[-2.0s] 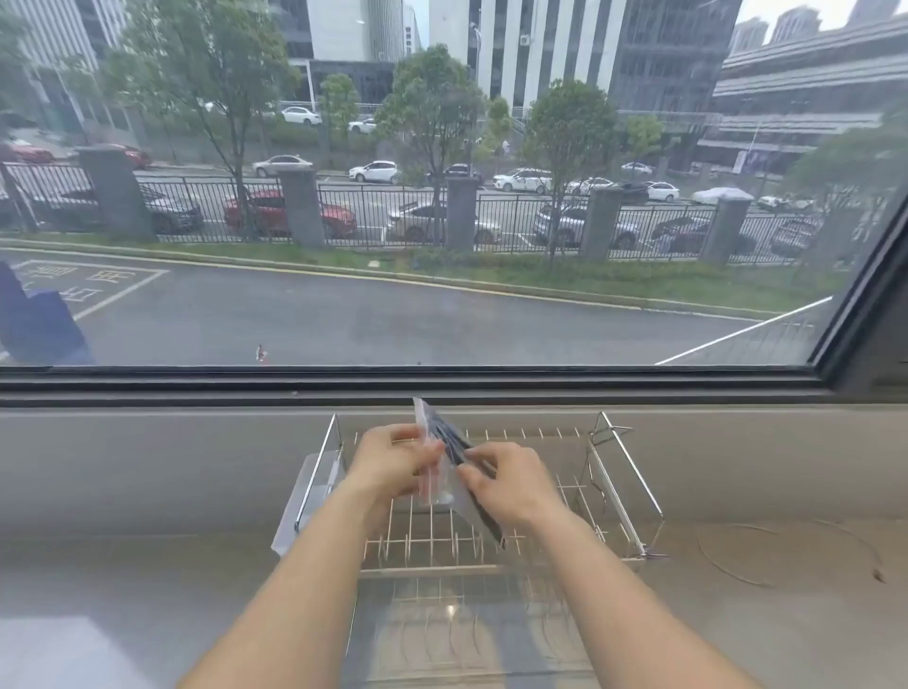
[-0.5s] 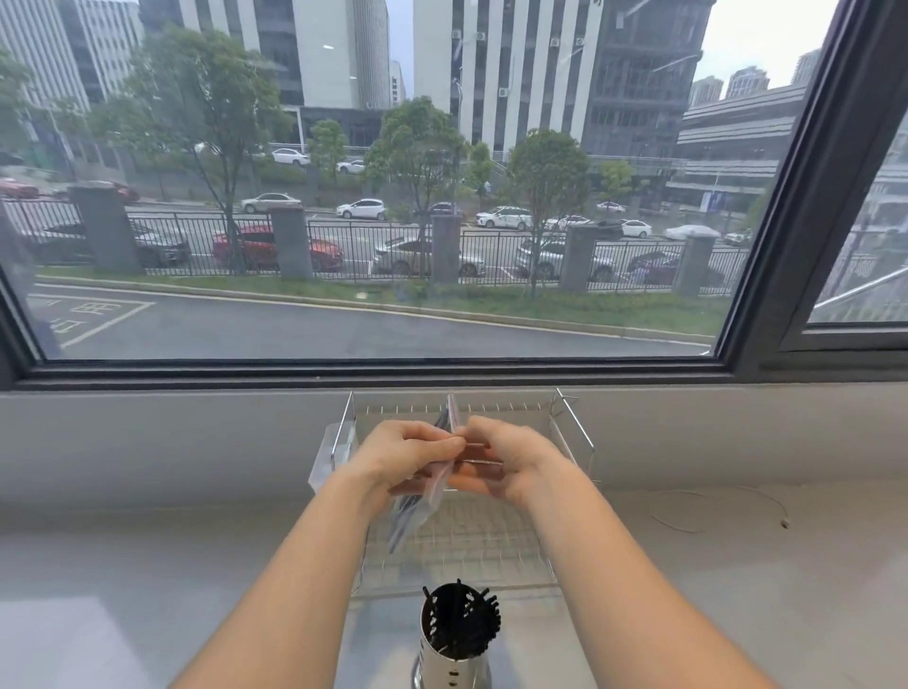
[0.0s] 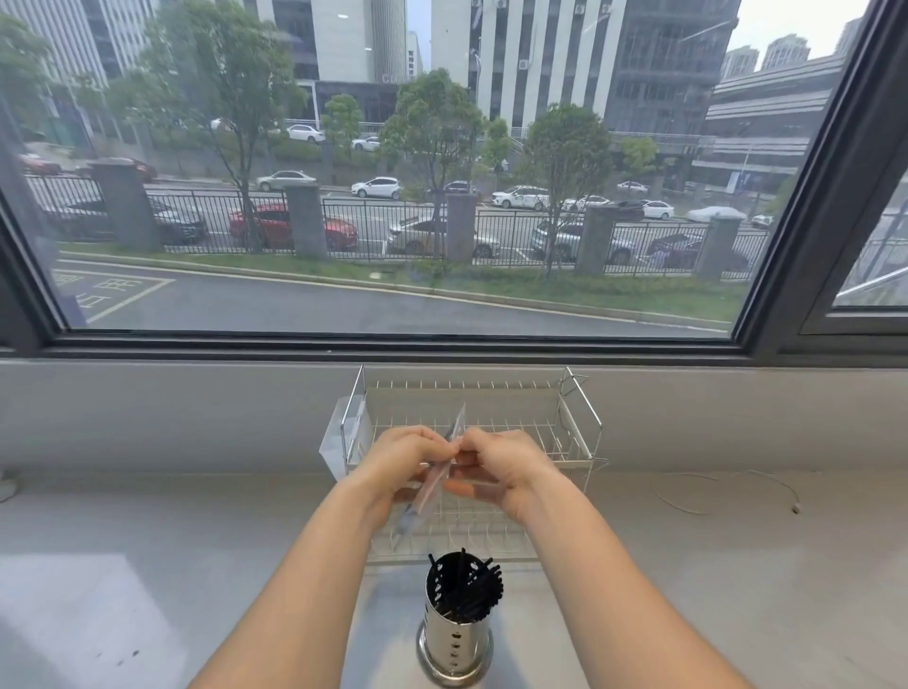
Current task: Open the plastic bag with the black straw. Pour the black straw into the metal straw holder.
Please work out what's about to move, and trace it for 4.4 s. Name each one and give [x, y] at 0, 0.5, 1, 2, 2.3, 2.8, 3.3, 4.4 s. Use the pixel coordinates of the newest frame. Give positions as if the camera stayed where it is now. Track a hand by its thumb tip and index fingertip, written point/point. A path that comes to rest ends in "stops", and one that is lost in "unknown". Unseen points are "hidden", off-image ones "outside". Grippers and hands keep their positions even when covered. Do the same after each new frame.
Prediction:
clear plastic zip bag: [433, 480] [427, 500] [438, 503] [445, 434] [450, 431] [462, 411] [476, 466] [519, 516]
bunch of black straws: [430, 486] [438, 491] [445, 497] [454, 425] [455, 433] [462, 429] [471, 465] [525, 535]
left hand: [461, 451]/[450, 454] [445, 444]/[442, 466] [426, 444]/[427, 460] [414, 438]/[407, 410] [415, 412]/[421, 404] [487, 467]/[454, 400] [485, 453]/[480, 441] [436, 492]/[461, 509]
right hand: [456, 450]/[445, 453] [460, 446]/[452, 454] [461, 437]/[458, 459] [476, 422]/[485, 416] [476, 424]/[482, 416] [491, 387]/[491, 393] [530, 462]/[521, 502] [546, 506]/[546, 503]

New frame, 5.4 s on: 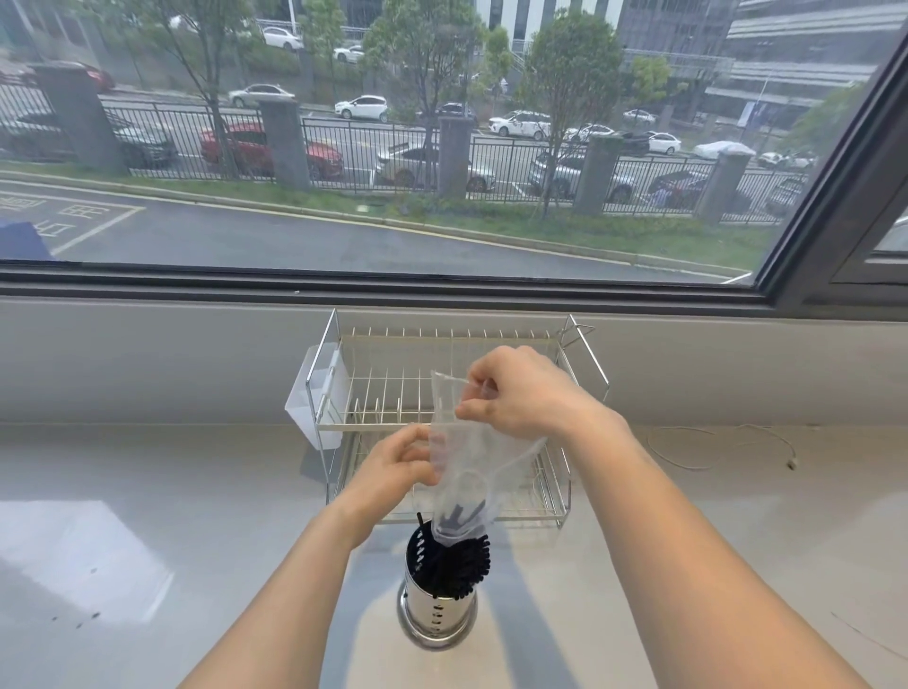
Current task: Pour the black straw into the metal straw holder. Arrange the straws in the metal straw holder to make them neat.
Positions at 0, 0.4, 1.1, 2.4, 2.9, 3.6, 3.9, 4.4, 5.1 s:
clear plastic zip bag: [475, 457] [507, 418] [593, 537] [560, 612] stops
bunch of black straws: [454, 543] [440, 552] [440, 552] [440, 552] [440, 552] [440, 552] [428, 564] [432, 569] [436, 595]
single black straw: hidden hidden [411, 597] [391, 602] [325, 609] [400, 489] hidden hidden hidden
left hand: [427, 485]/[447, 455] [429, 441]/[432, 424] [446, 466]/[442, 452] [384, 604]/[387, 613] [281, 640]/[302, 641] [417, 531]/[418, 518] [426, 548]/[414, 516] [405, 506]/[440, 497] [403, 549]/[421, 532]
right hand: [452, 407]/[472, 411] [525, 364]/[525, 377] [619, 537]/[616, 535] [495, 542]/[489, 537] [470, 548]/[463, 544] [475, 480]/[470, 493] [482, 507]/[455, 518] [492, 503]/[448, 496] [485, 517]/[450, 521]

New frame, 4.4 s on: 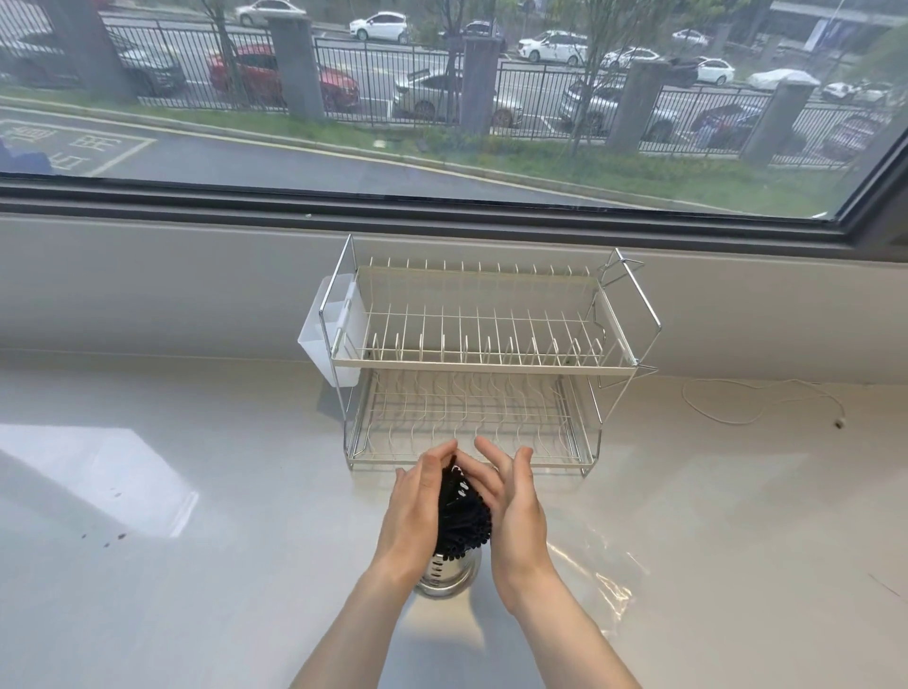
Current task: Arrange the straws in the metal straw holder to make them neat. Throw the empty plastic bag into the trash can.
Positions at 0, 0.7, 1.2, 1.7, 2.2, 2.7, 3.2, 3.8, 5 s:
clear plastic zip bag: [593, 575] [593, 575] [593, 575] [593, 575] [593, 575] [584, 567] [588, 592] [685, 483] [820, 406]
bunch of black straws: [460, 517] [460, 541] [471, 534] [479, 535] stops
left hand: [429, 448]/[466, 441] [425, 491]/[444, 475] [508, 546]/[490, 477] [504, 575]/[493, 477] [496, 561]/[505, 481] [465, 431]/[473, 421] [590, 475]/[595, 464] [586, 448]/[560, 419] [534, 336]/[536, 350]
right hand: [523, 449]/[473, 440] [514, 463]/[475, 466] [522, 464]/[487, 457] [563, 475]/[526, 468] [550, 471]/[496, 471] [596, 538]/[600, 520] [573, 551]/[592, 539] [636, 485]/[619, 478] [611, 376]/[590, 381]

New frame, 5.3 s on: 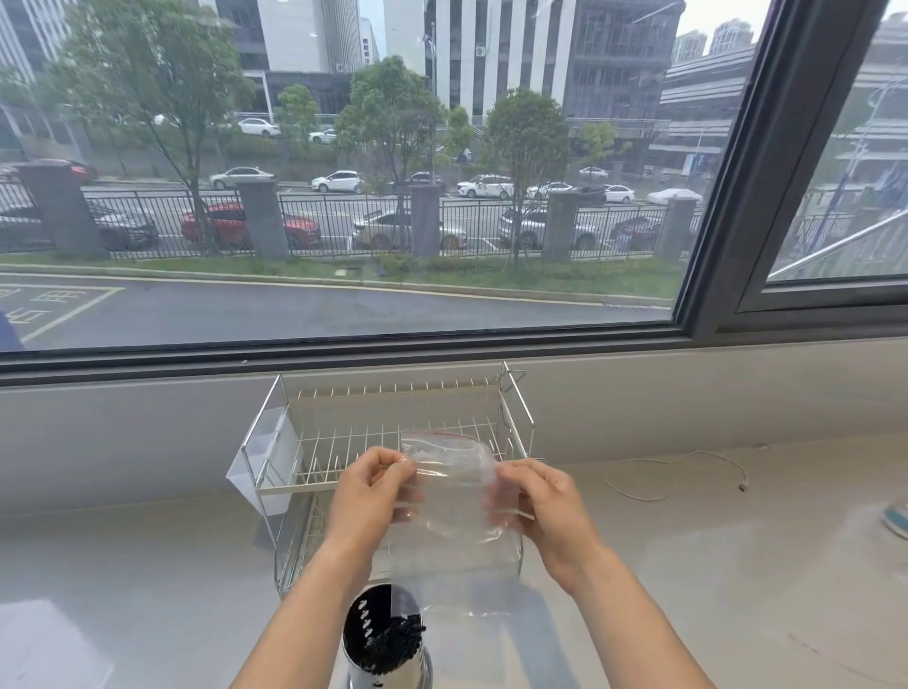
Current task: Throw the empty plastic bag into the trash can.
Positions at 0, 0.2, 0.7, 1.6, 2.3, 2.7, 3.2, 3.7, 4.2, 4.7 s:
clear plastic zip bag: [454, 511] [461, 514] [460, 514] [565, 494] [629, 572] [665, 619] outside outside outside outside
left hand: [410, 465]/[412, 474] [412, 469]/[419, 476] [413, 470]/[417, 480] [525, 495]/[527, 495] [578, 564]/[565, 590] [600, 602]/[586, 599] outside outside outside outside
right hand: [494, 472]/[490, 477] [497, 472]/[489, 470] [514, 505]/[491, 517] [608, 505]/[601, 512] [701, 629]/[722, 626] outside/[738, 662] outside outside outside outside

